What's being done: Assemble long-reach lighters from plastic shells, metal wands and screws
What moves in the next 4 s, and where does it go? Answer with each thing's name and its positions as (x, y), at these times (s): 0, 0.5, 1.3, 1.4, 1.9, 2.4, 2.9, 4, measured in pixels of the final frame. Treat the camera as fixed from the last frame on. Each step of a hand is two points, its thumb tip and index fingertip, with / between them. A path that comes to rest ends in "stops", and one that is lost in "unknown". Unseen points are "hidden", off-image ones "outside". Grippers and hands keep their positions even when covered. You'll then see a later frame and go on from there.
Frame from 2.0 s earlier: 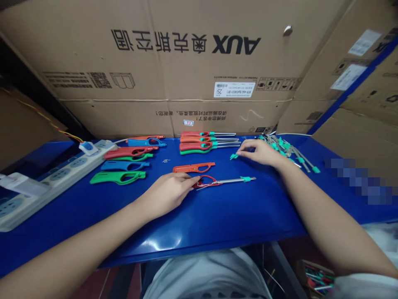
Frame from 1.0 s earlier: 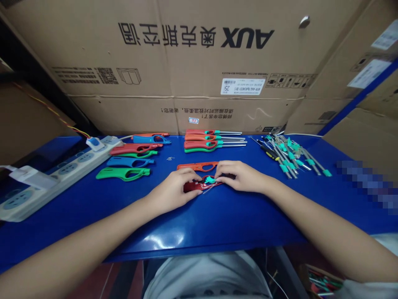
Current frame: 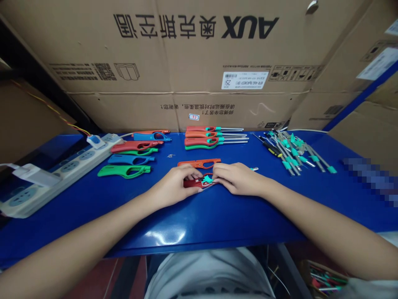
red lighter body with metal wand: (203, 183) (203, 183) (204, 182) (205, 182) (205, 180) (206, 180) (207, 183) (213, 180)
teal plastic trigger: (207, 179) (207, 180) (210, 181) (210, 181) (211, 180) (209, 178) (209, 181) (215, 177)
left hand: (202, 189)/(203, 180) (203, 190)/(204, 178) (207, 184)/(201, 187) (206, 184)/(200, 187) (205, 181)/(206, 182) (202, 177)/(206, 179) (202, 180)/(210, 174) (201, 182)/(203, 182)
right hand: (216, 180)/(215, 183) (216, 181)/(216, 186) (213, 186)/(205, 177) (214, 186)/(205, 177) (216, 184)/(211, 179) (220, 178)/(214, 173) (225, 182)/(231, 181) (277, 137)/(276, 134)

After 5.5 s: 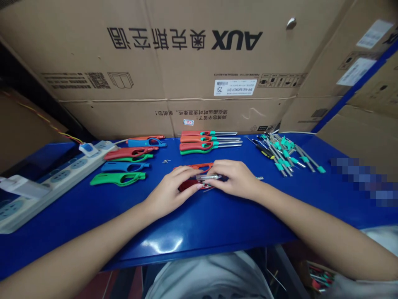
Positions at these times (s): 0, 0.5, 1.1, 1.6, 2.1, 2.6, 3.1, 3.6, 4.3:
small piezo igniter with wire: (208, 177) (202, 178) (201, 177) (196, 172) (200, 177) (201, 179) stops
left hand: (201, 186)/(204, 174) (198, 181)/(202, 180) (199, 185)/(204, 180) (197, 178)/(198, 174) (199, 183)/(201, 179) (200, 185)/(203, 181) (201, 186)/(204, 183) stops
right hand: (205, 181)/(207, 180) (208, 177)/(210, 179) (208, 173)/(206, 175) (207, 185)/(208, 186) (206, 178)/(207, 179) stops

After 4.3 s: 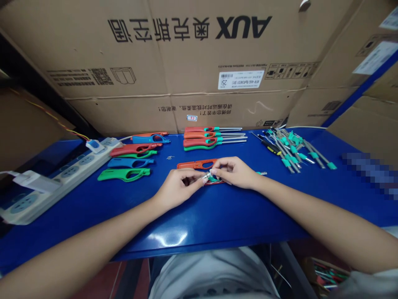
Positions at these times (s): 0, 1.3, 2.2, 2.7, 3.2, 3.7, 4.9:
left hand: (208, 180)/(209, 178) (202, 181)/(204, 178) (199, 179)/(203, 175) (201, 180)/(203, 179) (199, 180)/(200, 179) (200, 179)/(201, 179) (197, 181)/(200, 178)
right hand: (208, 173)/(212, 175) (216, 159)/(217, 161) (215, 162)/(214, 164) (215, 179)/(206, 178) (217, 186)/(204, 182) (218, 186)/(205, 182) (224, 179)/(222, 178)

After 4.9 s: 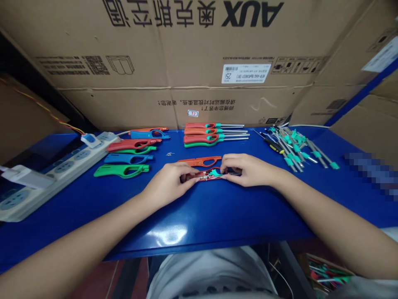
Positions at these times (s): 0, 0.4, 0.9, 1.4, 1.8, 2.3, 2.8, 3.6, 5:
orange lighter shell half: (200, 162) (200, 162) (200, 162) (199, 162) (213, 158) (205, 163) (200, 164) (200, 169) (199, 168)
left hand: (197, 178)/(201, 175) (205, 190)/(215, 180) (206, 190)/(215, 178) (201, 181)/(215, 178) (201, 181)/(215, 178) (197, 171)/(206, 157) (198, 171)/(197, 163) (200, 177)/(199, 169) (199, 176)/(197, 168)
right hand: (225, 177)/(223, 176) (224, 176)/(222, 177) (225, 175)/(223, 177) (229, 163)/(211, 163) (227, 163)/(227, 162) (219, 160)/(221, 159) (223, 178)/(218, 181) (222, 175)/(215, 173) (224, 174)/(213, 170)

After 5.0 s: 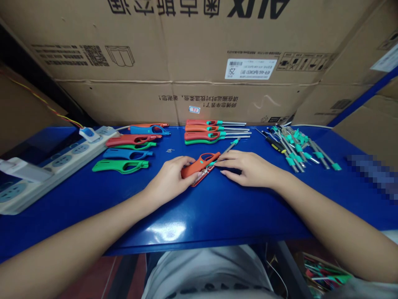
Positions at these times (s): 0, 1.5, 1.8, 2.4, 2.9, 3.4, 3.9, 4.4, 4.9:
orange lighter shell half: (199, 165) (199, 165) (199, 165) (204, 165) (207, 169) stops
left hand: (199, 173)/(197, 165) (199, 174)/(198, 165) (199, 174)/(198, 165) (200, 173)/(199, 163) (202, 178)/(201, 168) (199, 177)/(199, 167) (200, 177)/(202, 166) (194, 177)/(199, 164) (202, 177)/(203, 172)
right hand: (224, 172)/(213, 168) (223, 172)/(213, 168) (223, 172)/(213, 168) (227, 163)/(225, 161) (232, 167)/(230, 166) (234, 169)/(234, 168) (234, 170)/(234, 168) (228, 170)/(232, 168) (228, 169)/(230, 168)

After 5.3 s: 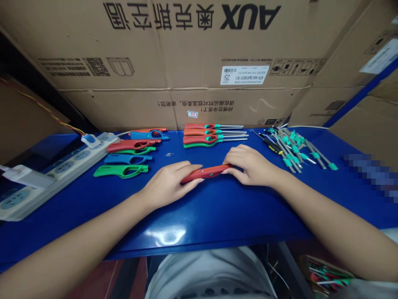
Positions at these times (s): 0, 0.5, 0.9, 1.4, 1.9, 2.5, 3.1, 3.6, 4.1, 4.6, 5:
red lighter body with metal wand: (206, 174) (204, 171) (205, 172) (206, 172) (199, 165) (202, 171) (200, 175) (206, 177) (209, 170) (210, 172) (216, 177)
teal plastic trigger: (212, 166) (211, 166) (210, 169) hidden hidden hidden (204, 176) (212, 172) (219, 169) (219, 171) (224, 176)
orange lighter shell half: (205, 171) (203, 169) (204, 171) (206, 170) (198, 163) (202, 171) (199, 173) (206, 175) (209, 169) (209, 171) (215, 176)
black and yellow screwdriver: (273, 148) (273, 148) (273, 148) (273, 148) (273, 148) (273, 148) (273, 148) (273, 148) (270, 144) (268, 141) (220, 140)
left hand: (200, 181)/(203, 168) (202, 179)/(204, 164) (202, 180)/(206, 171) (202, 180)/(205, 170) (195, 171)/(196, 167) (200, 178)/(203, 171) (203, 180)/(203, 180) (202, 183)/(206, 176) (198, 177)/(201, 165) (198, 178)/(202, 169) (199, 183)/(207, 173)
right hand: (223, 171)/(225, 170) (221, 176)/(213, 167) (217, 174)/(216, 173) (222, 168)/(220, 170) (232, 159)/(229, 148) (220, 172)/(216, 165) (219, 173)/(217, 172) (219, 176)/(220, 176) (241, 149)/(247, 147) (269, 146)/(270, 142) (221, 138)/(218, 139)

